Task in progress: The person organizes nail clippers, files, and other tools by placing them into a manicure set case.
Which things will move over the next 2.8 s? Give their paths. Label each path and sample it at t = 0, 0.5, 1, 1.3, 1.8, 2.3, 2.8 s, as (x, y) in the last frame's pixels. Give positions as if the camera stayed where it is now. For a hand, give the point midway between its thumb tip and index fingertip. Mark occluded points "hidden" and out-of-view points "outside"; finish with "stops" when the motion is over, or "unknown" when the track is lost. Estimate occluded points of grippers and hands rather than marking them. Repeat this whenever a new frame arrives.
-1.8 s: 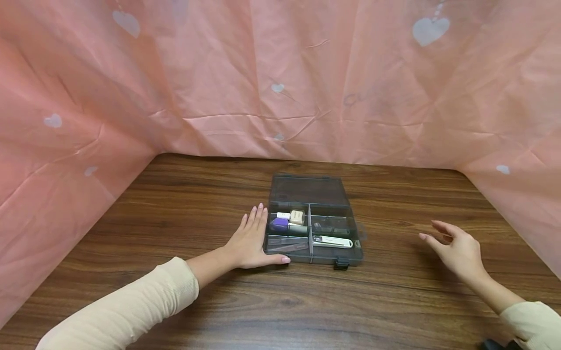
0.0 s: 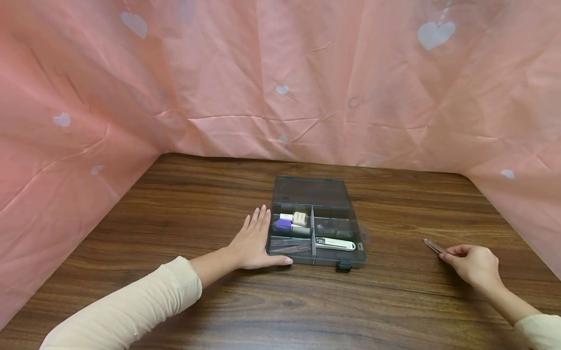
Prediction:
small rose-gold nail clipper: (437, 248) (425, 240) (404, 235) (397, 233) (384, 233) (365, 239) hidden
right hand: (451, 254) (438, 243) (418, 239) (410, 237) (396, 236) (378, 242) unknown

